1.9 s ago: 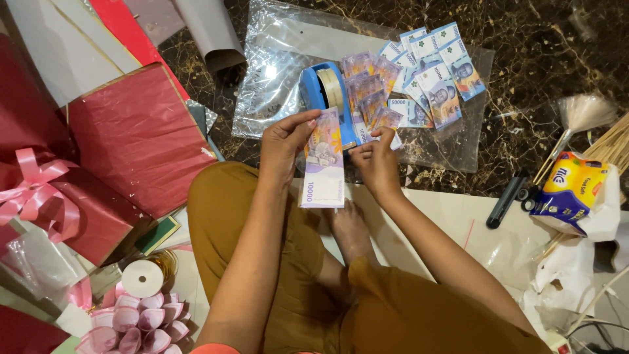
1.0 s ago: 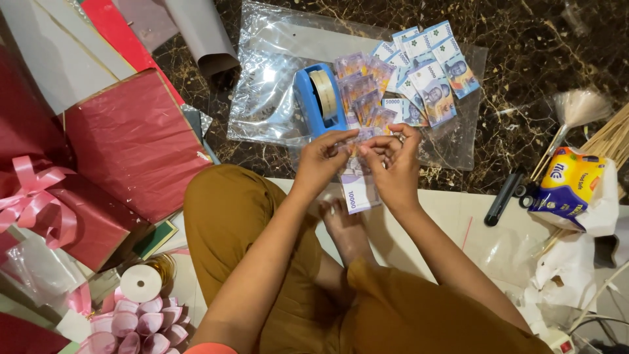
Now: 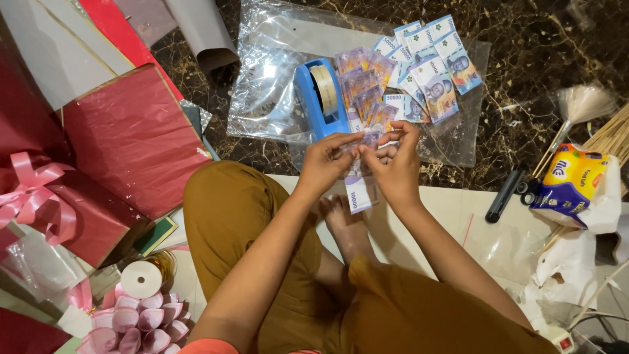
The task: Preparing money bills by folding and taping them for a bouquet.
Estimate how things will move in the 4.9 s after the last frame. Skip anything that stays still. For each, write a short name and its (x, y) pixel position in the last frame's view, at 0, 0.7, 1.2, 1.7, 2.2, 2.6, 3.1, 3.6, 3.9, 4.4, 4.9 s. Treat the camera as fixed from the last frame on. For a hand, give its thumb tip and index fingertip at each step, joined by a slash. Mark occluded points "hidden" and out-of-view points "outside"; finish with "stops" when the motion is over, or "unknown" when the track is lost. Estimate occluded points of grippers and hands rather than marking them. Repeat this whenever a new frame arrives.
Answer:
purple 10000 rupiah bill: (361, 173) (360, 161) (381, 115) stops
purple 10000 rupiah bill: (435, 89) (435, 89) (435, 87) (444, 95) (413, 142) (401, 117) (415, 143) (412, 141) (412, 146) (373, 196) (373, 196)
left hand: (355, 157)/(365, 136) (349, 134)/(349, 112) (350, 139)/(344, 114) (354, 140)/(351, 117) (365, 160)/(353, 125) (352, 144)/(348, 142) (369, 163)/(366, 162) (366, 163)/(364, 163) (369, 170)/(368, 169) (359, 161)/(364, 152) (354, 162)/(360, 154)
right hand: (365, 147)/(396, 123) (365, 184)/(362, 176) (422, 127)/(423, 116) (443, 132)/(444, 121) (451, 144)/(468, 92) (453, 128)/(454, 98) (430, 129)/(419, 113) (401, 152)/(390, 150) (442, 132)/(440, 137) (380, 167)/(381, 158) (387, 165)/(385, 155)

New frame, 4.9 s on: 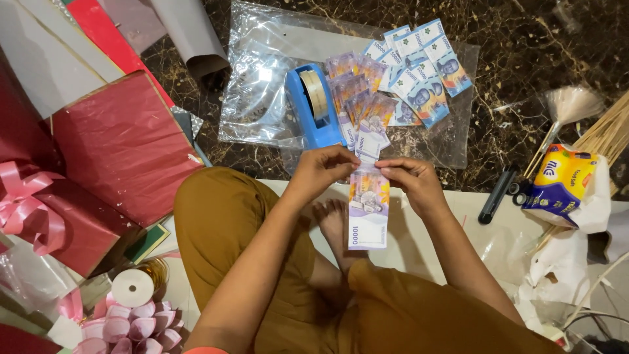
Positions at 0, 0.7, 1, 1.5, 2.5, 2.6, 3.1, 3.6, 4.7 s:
purple 10000 rupiah bill: (369, 207) (366, 188) (359, 182) (297, 162) (303, 166) (303, 166) (313, 168) (349, 182) (349, 183)
left hand: (350, 169)/(355, 161) (351, 164)/(356, 124) (319, 135)/(320, 106) (295, 128)/(286, 103) (304, 131)/(305, 120) (304, 131)/(305, 120) (312, 142)/(314, 124) (345, 157)/(349, 138) (346, 155)/(349, 142)
right hand: (383, 171)/(380, 161) (379, 167)/(380, 154) (372, 148)/(374, 138) (341, 140)/(349, 118) (344, 157)/(366, 142) (344, 156)/(365, 140) (362, 156)/(380, 142) (352, 150)/(385, 129) (351, 161)/(379, 134)

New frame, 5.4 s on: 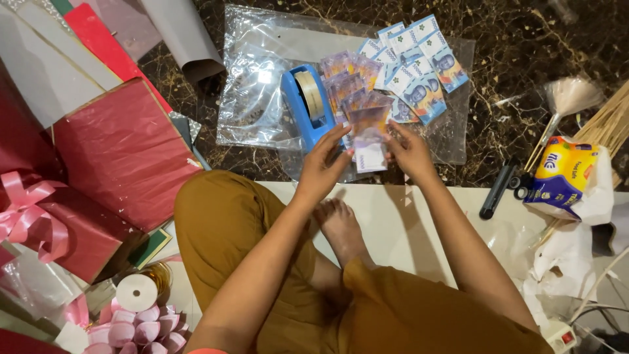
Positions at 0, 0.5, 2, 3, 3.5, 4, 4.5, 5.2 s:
blue 50000 rupiah bill: (416, 94) (418, 91) (382, 135) (399, 151) (393, 144) (387, 175) (367, 202) (372, 205)
left hand: (353, 151)/(350, 127) (355, 151)/(354, 130) (349, 154)/(343, 153) (363, 168)/(366, 162) (357, 164)/(361, 164) (367, 174)/(373, 164) (357, 162)/(358, 155) (354, 166)/(357, 158)
right hand: (388, 135)/(391, 121) (407, 128)/(419, 115) (416, 133)/(425, 107) (430, 135)/(417, 118) (393, 154)/(386, 139) (409, 154)/(410, 133) (382, 173)/(377, 161) (396, 172)/(392, 162)

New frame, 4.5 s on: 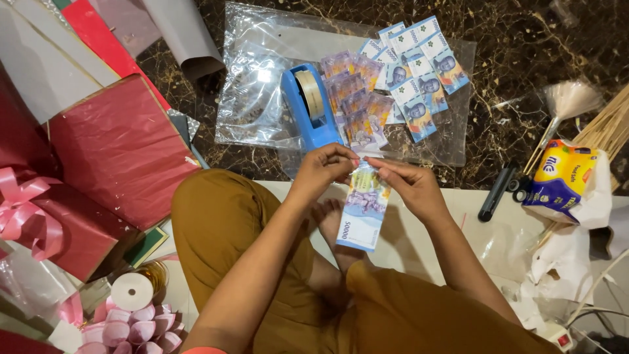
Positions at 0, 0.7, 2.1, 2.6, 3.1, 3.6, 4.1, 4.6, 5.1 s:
blue 50000 rupiah bill: (365, 205) (370, 208) (299, 173) (302, 176) (304, 173) (316, 169) (328, 162) (340, 164) (343, 170)
left hand: (355, 164)/(356, 156) (352, 167)/(354, 160) (294, 137)/(295, 126) (304, 140)/(305, 128) (306, 138)/(307, 126) (313, 135)/(313, 122) (319, 137)/(318, 119) (334, 151)/(342, 123) (341, 157)/(350, 130)
right hand: (380, 175)/(374, 163) (394, 174)/(390, 164) (357, 141)/(366, 115) (333, 140)/(343, 100) (339, 144)/(357, 117) (339, 154)/(364, 132) (362, 159)/(383, 133) (358, 144)/(395, 119) (359, 143)/(394, 120)

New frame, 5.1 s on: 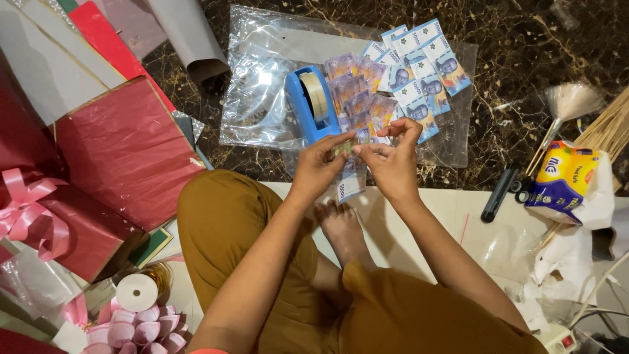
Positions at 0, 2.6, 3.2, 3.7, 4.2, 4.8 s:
blue 50000 rupiah bill: (349, 170) (382, 131) stops
blue 50000 rupiah bill: (416, 111) (433, 103) (434, 107) (439, 109) (441, 107) (423, 120)
left hand: (346, 158)/(354, 132) (334, 6)/outside (309, 185)/(363, 149) (335, 305)/(375, 281) outside outside/(487, 326)
right hand: (363, 145)/(397, 123) (426, 137)/(439, 121) (428, 140)/(439, 121) (431, 140)/(445, 121) (432, 138)/(446, 118) (438, 138)/(461, 114)

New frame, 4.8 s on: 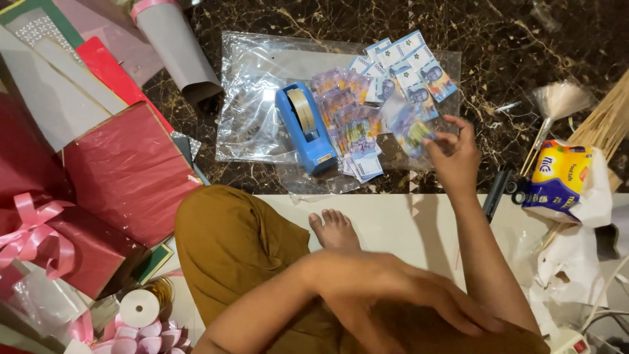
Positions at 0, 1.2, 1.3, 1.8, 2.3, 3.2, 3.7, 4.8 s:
blue 50000 rupiah bill: (409, 126) (382, 152) (384, 153) (384, 164) (356, 207) (354, 213) (346, 196) (292, 188)
left hand: outside/(466, 331) (344, 170)/(354, 170) (345, 169)/(355, 170) (350, 180)/(360, 179) (348, 173)/(345, 164) (334, 171)/(344, 170) (331, 171)/(338, 154) (278, 160)/(276, 144)
right hand: (427, 143)/(447, 117) (388, 155)/(358, 148) (414, 143)/(386, 132) (410, 147)/(414, 126) (365, 182)/(361, 167) (383, 182)/(376, 177) (368, 174)/(369, 160) (323, 153)/(325, 149)

